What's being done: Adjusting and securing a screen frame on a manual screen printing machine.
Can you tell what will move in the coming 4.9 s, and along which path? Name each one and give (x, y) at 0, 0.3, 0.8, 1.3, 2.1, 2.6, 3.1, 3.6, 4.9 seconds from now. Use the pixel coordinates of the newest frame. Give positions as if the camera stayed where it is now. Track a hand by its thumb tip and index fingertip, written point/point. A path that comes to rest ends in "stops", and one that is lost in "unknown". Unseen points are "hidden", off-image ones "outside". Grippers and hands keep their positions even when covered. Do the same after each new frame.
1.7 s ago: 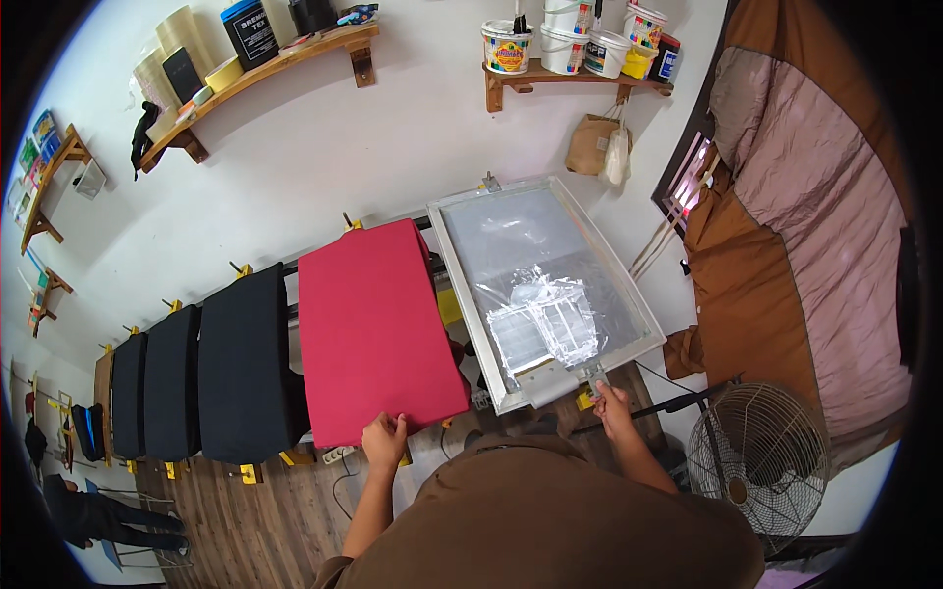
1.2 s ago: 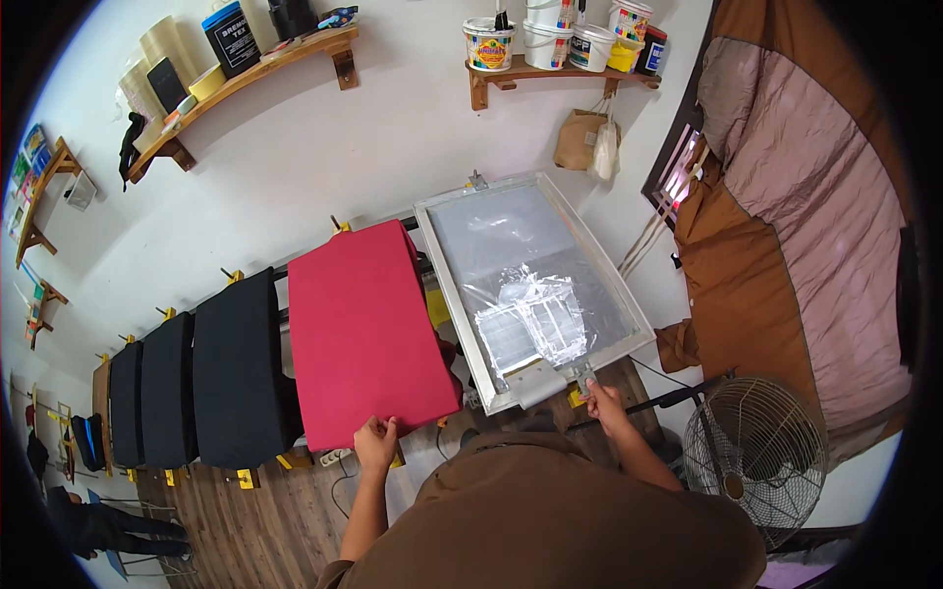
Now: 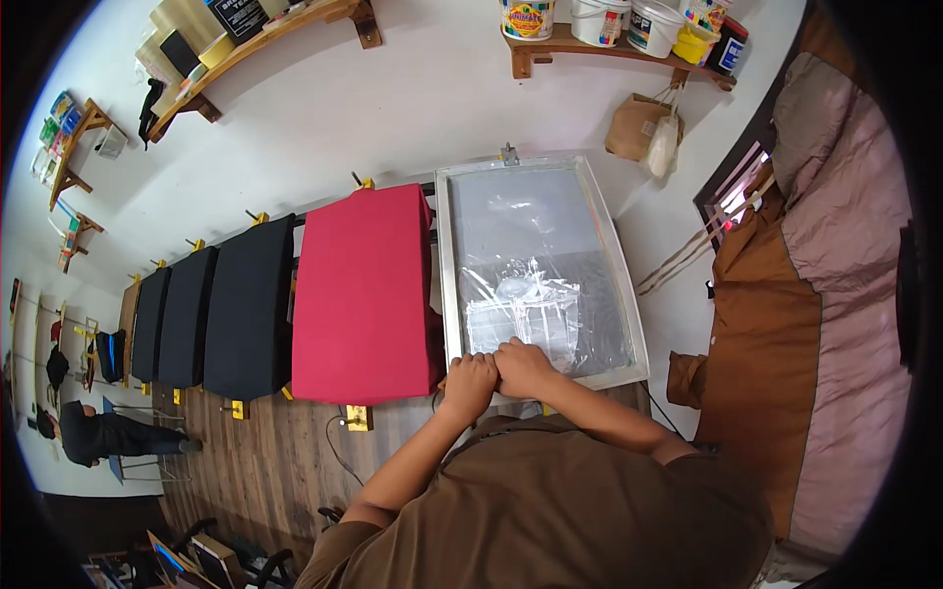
metal-handled squeegee: (497, 368) (490, 365) (489, 347) (502, 343) (501, 343) (500, 346) (495, 315) (492, 301) (499, 336)
left hand: (487, 377)/(485, 368) (479, 361)/(477, 364) (482, 352)/(475, 344) (488, 351)/(485, 345) (487, 354)/(484, 345) (488, 357)/(483, 349) (486, 337)/(478, 321) (488, 317)/(479, 305) (489, 352)/(492, 340)
right hand: (499, 377)/(501, 367) (502, 370)/(504, 362) (497, 359)/(504, 346) (505, 358)/(510, 344) (506, 357)/(513, 346) (507, 357)/(513, 348) (501, 332)/(507, 316) (498, 318)/(506, 305) (512, 354)/(504, 336)

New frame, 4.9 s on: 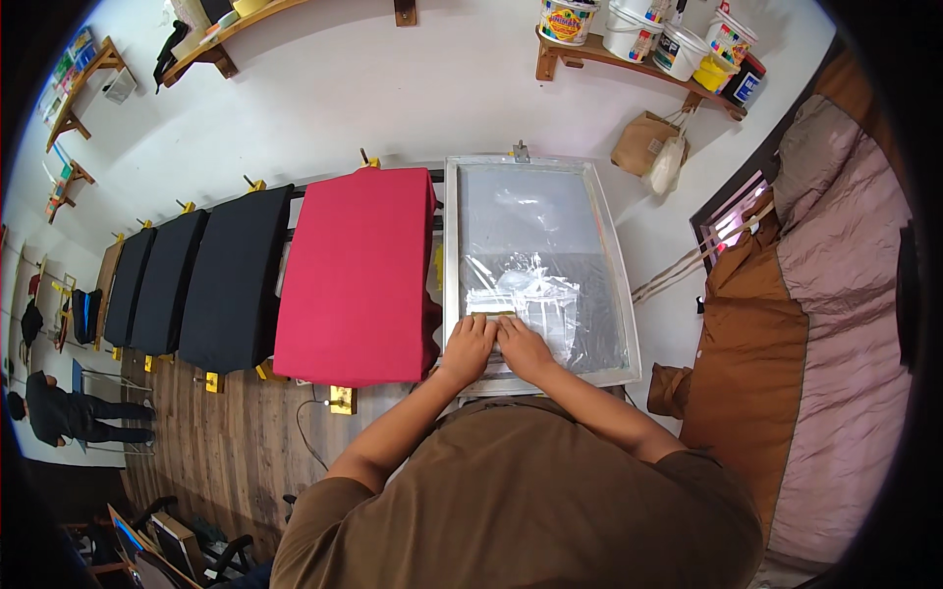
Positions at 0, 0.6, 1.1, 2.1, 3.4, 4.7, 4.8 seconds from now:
metal-handled squeegee: (494, 327) (501, 367) (494, 297) (499, 362) (489, 291) (496, 364) (496, 353)
left hand: (485, 341)/(489, 330) (487, 370)/(491, 355) (479, 307)/(484, 290) (484, 374)/(489, 351) (484, 299)/(478, 286) (483, 365)/(481, 362) (483, 361)/(479, 356)
right hand: (507, 346)/(500, 327) (512, 379)/(509, 364) (505, 311)/(505, 299) (511, 374)/(510, 360) (498, 303)/(500, 292) (511, 368)/(512, 365) (509, 363)/(511, 356)

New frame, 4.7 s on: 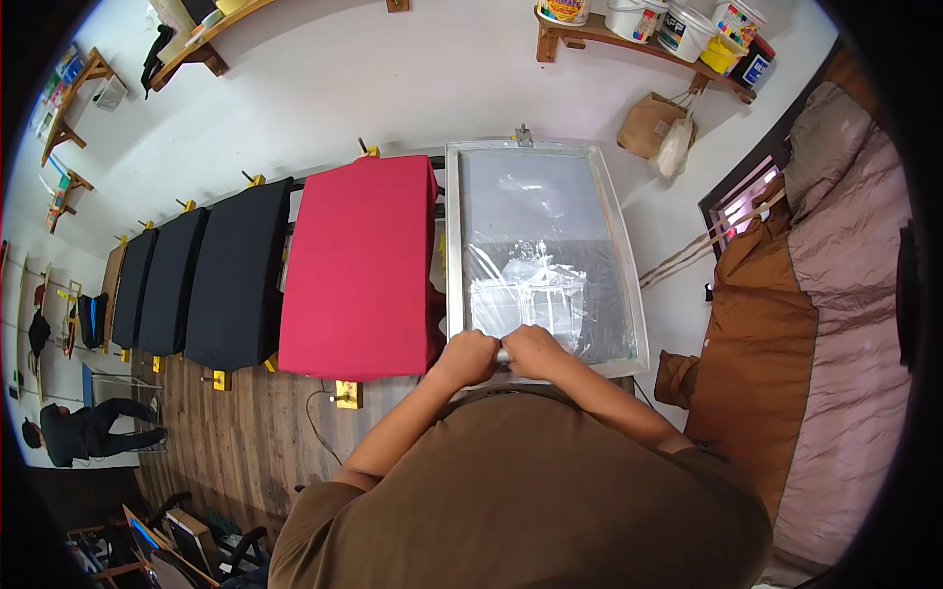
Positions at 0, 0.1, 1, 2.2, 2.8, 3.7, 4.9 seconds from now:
metal-handled squeegee: (501, 355) (501, 343) (494, 286) (501, 358) (501, 318) (495, 285) (499, 318)
left hand: (487, 356)/(486, 353) (487, 353)/(483, 347) (483, 293)/(481, 289) (488, 361)/(487, 353) (490, 332)/(483, 326) (481, 295)/(479, 288) (486, 326)/(483, 322)
right hand: (517, 359)/(517, 355) (514, 354)/(516, 346) (510, 292)/(508, 287) (515, 361)/(512, 351) (514, 329)/(517, 321) (507, 293)/(508, 285) (512, 328)/(516, 321)

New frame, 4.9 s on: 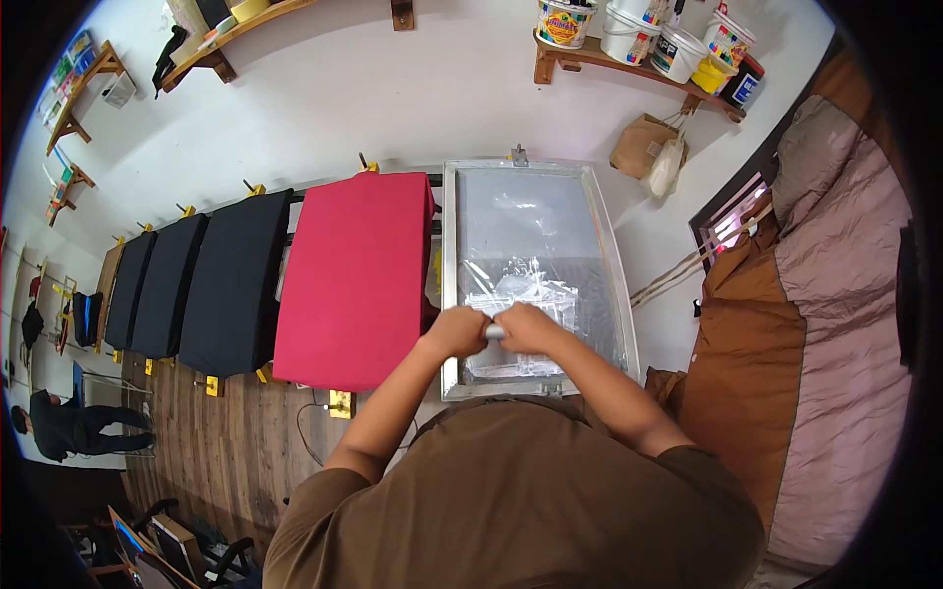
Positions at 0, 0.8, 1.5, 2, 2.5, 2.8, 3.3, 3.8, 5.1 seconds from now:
metal-handled squeegee: (494, 331) (489, 311) (497, 369) (494, 358) (491, 311) (493, 327) (497, 365) (492, 321) (493, 340)
left hand: (480, 339)/(478, 335) (475, 319)/(476, 312) (482, 369)/(479, 368) (480, 364)/(476, 360) (478, 317)/(477, 310) (479, 333)/(479, 326) (483, 368)/(481, 363) (480, 332)/(481, 326) (478, 348)/(475, 341)
right hand: (506, 342)/(510, 334) (504, 318)/(503, 312) (510, 374)/(511, 366) (508, 367)/(511, 357) (504, 318)/(503, 309) (504, 332)/(501, 321) (509, 369)/(505, 357) (506, 331)/(506, 321) (504, 347)/(509, 339)

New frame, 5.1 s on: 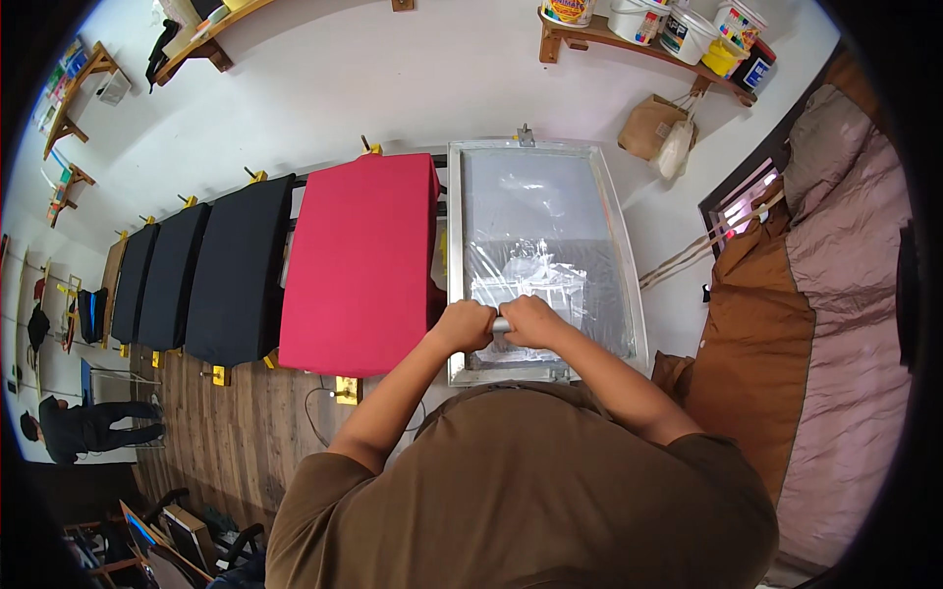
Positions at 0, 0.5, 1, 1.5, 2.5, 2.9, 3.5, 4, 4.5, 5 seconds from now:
metal-handled squeegee: (500, 324) (503, 343) (499, 293) (504, 322) (495, 278) (498, 290) (504, 357) (500, 300) (500, 306) (503, 338)
left hand: (484, 332)/(482, 326) (486, 348)/(484, 343) (483, 300)/(486, 295) (489, 327)/(492, 317) (480, 287)/(483, 280) (482, 300)/(482, 295) (489, 358)/(488, 358) (486, 309)/(486, 304) (485, 313)/(489, 304) (489, 343)/(494, 330)
right hand: (511, 332)/(516, 324) (513, 350)/(516, 339) (508, 303)/(509, 290) (515, 332)/(510, 315) (505, 287)/(505, 275) (509, 297)/(509, 287) (517, 362)/(516, 351) (511, 309)/(512, 299) (512, 311)/(507, 298) (516, 349)/(510, 329)

